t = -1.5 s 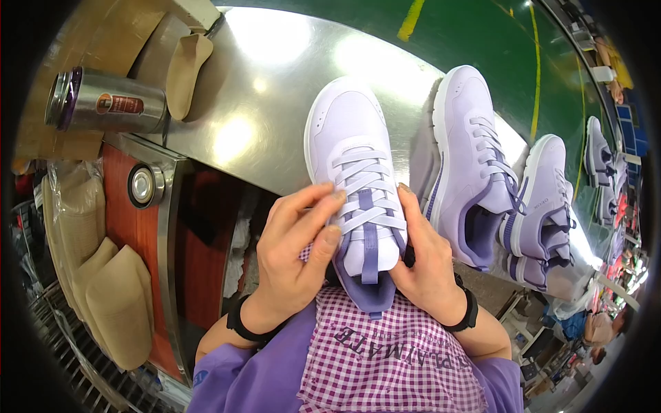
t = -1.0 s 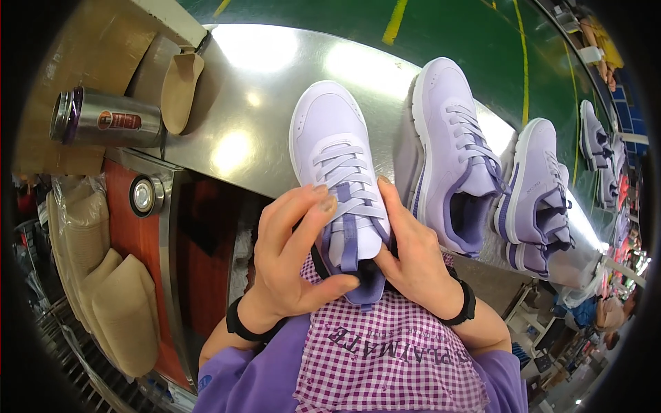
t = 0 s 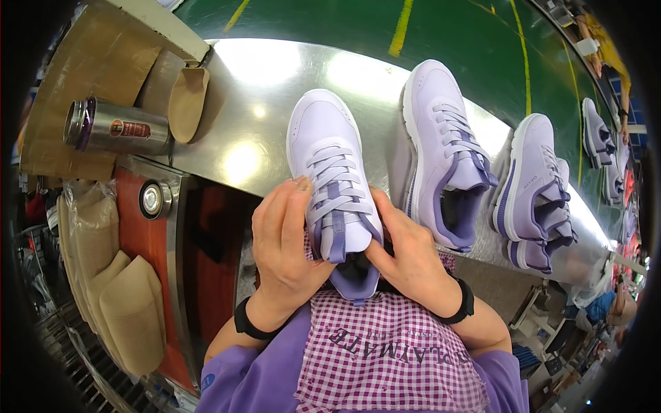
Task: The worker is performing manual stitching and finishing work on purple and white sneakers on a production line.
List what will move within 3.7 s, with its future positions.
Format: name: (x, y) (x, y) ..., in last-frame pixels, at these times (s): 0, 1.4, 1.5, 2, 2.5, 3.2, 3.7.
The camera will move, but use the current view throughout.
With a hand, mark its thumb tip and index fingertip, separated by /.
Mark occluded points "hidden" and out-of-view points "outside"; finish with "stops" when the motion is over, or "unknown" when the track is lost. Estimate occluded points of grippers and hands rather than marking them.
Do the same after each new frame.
purple and white sneaker: (333, 191) (370, 131) stops
purple and white sneaker: (444, 155) (442, 137) stops
left hand: (339, 232)/(309, 184) (348, 127)/(346, 118) (349, 116)/(351, 106) (381, 113)/(385, 106) (354, 94)/(354, 93) (351, 116)/(350, 128) (323, 90)/(329, 90)
right hand: (364, 241)/(373, 189) (393, 239)/(399, 191) (390, 240)/(399, 192) (388, 240)/(395, 194) stops

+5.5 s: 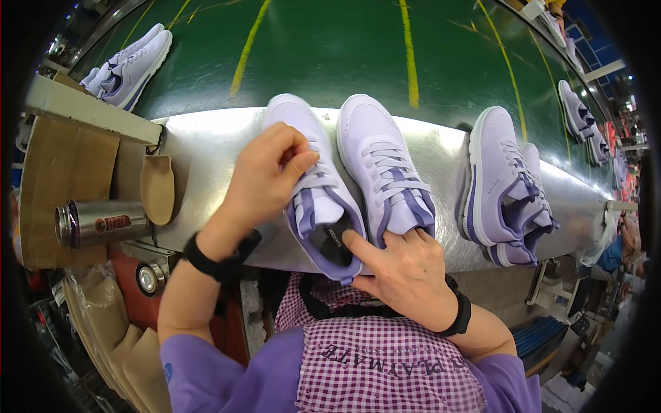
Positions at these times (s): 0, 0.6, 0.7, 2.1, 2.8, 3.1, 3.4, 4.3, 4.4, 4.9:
purple and white sneaker: (312, 186) (332, 77) (354, 19) (353, 43) stops
purple and white sneaker: (385, 171) (401, 99) (412, 48) (419, 50) stops
purple and white sneaker: (497, 178) (497, 178) (497, 178) (358, 209) (346, 204) (348, 205) (351, 208) (329, 255) (332, 251) (321, 258)
left hand: (312, 158)/(300, 159) (311, 236)/(297, 218) (315, 234)/(302, 214) (354, 264)/(349, 238) (330, 259)/(310, 220) (342, 255)/(337, 220) (336, 249)/(338, 219) (328, 194)/(308, 149) (327, 190)/(309, 149) (349, 283)/(326, 237)
right hand: (355, 277)/(353, 240) (354, 123)/(376, 84) (356, 46)/(377, 18) (350, 291)/(356, 288) (338, 290)/(341, 277) (339, 289)/(346, 280) (343, 292)/(346, 282) (369, 308)/(369, 287) (366, 291)/(365, 268) (364, 282)/(370, 266)

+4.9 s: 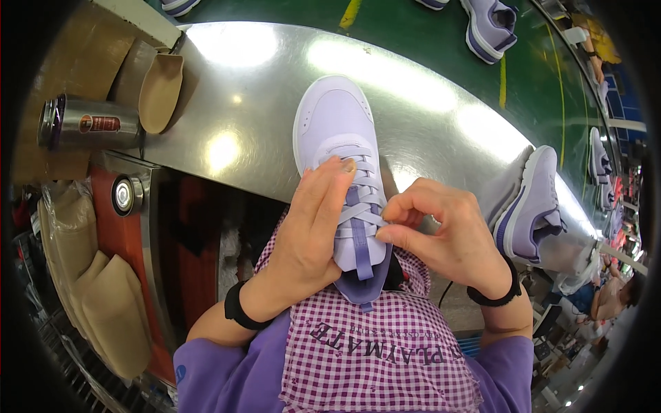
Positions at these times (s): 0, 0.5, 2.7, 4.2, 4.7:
purple and white sneaker: (344, 191) (355, 181) (425, 156) outside outside
purple and white sneaker: (530, 206) (530, 206) (436, 188) (424, 14) outside
left hand: (358, 235)/(353, 170) (355, 231)/(368, 172) (451, 273)/(478, 265) (425, 48)/(411, 7) outside
right hand: (383, 233)/(391, 216) (412, 244)/(418, 239) (435, 261)/(471, 216) (451, 222)/(469, 201) (451, 229)/(466, 208)

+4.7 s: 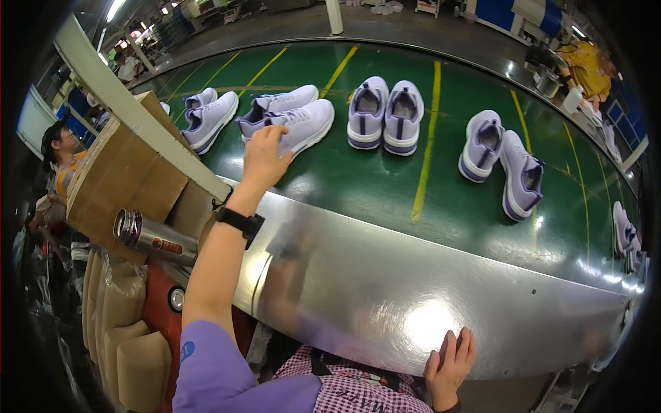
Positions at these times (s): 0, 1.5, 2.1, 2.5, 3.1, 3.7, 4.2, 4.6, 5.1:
purple and white sneaker: (279, 103) (285, 261) (290, 276) (290, 276) (290, 276) (290, 276) (289, 275) (291, 297) (293, 290)
purple and white sneaker: (292, 128) (358, 278) (365, 298) (365, 343) (364, 344) (363, 339) (391, 308) (391, 303) (391, 303)
left hand: (295, 153)/(290, 129) (339, 327)/(328, 296) (338, 353)/(328, 333) (353, 370)/(370, 366) (357, 368)/(348, 343) (348, 374)/(348, 356) (297, 332)/(276, 313) (291, 352)/(266, 323) (293, 322)/(305, 311)
right hand: (437, 356)/(451, 337) (419, 337)/(439, 314) (382, 322)/(401, 285) (374, 365)/(399, 336) (369, 383)/(388, 343) (370, 370)/(390, 337) (411, 333)/(424, 298) (370, 372)/(383, 350) (308, 356)/(317, 337)

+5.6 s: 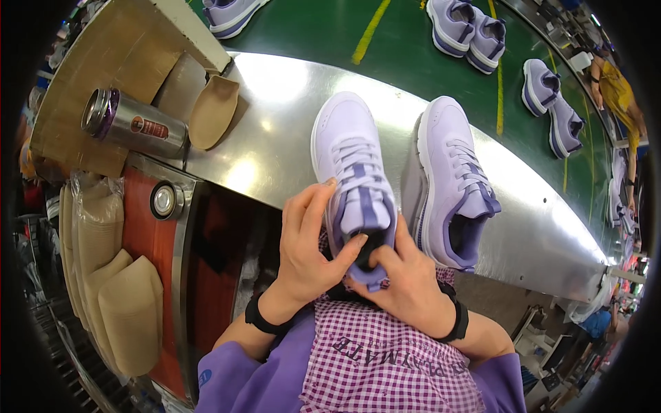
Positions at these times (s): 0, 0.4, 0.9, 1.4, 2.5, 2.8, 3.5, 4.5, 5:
purple and white sneaker: (354, 186) (335, 211) (339, 207) (342, 208) (396, 155) (397, 141) (397, 141) (373, 146) outside
purple and white sneaker: (454, 184) (454, 184) (454, 184) (454, 184) (446, 177) (445, 175) (449, 171) (433, 173) (402, 12)
left hand: (356, 239)/(328, 181) (327, 239)/(323, 193) (336, 250)/(336, 202) (343, 244)/(336, 193) (373, 202)/(381, 150) (425, 245)/(440, 208) (436, 206)/(468, 186) (405, 258)/(424, 212) (375, 24)/outside
right hand: (354, 283)/(373, 261) (374, 245)/(370, 225) (362, 258)/(371, 251) (375, 251)/(381, 209) (468, 237)/(477, 204) (457, 214)/(479, 173) (456, 213)/(475, 177) (448, 216)/(473, 177) (443, 234)/(456, 210)

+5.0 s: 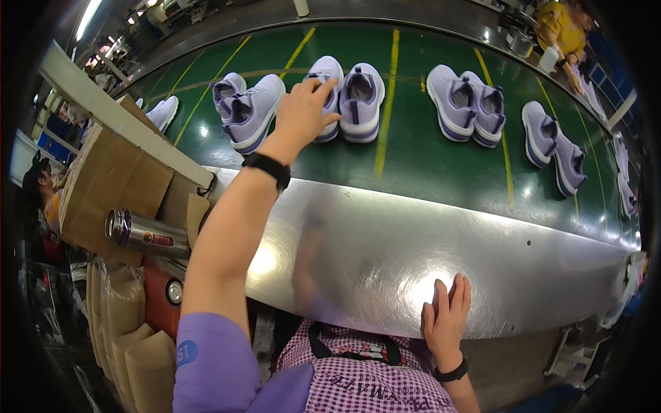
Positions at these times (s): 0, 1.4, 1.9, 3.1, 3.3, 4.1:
purple and white sneaker: (322, 98) (335, 111) stops
purple and white sneaker: (228, 95) (245, 159) (291, 232) (291, 243) stops
purple and white sneaker: (254, 114) (285, 144) (347, 248) (375, 293) stops
left hand: (337, 123)/(332, 92) (286, 170)/(263, 151) (317, 319)/(321, 284) (371, 341)/(386, 342) (372, 344)/(386, 345) (375, 339)/(392, 334)
right hand: (428, 308)/(438, 285) (423, 305)/(434, 284) (384, 297)/(406, 263) (391, 333)/(391, 315) (392, 332)/(393, 318) (405, 323)/(412, 318)

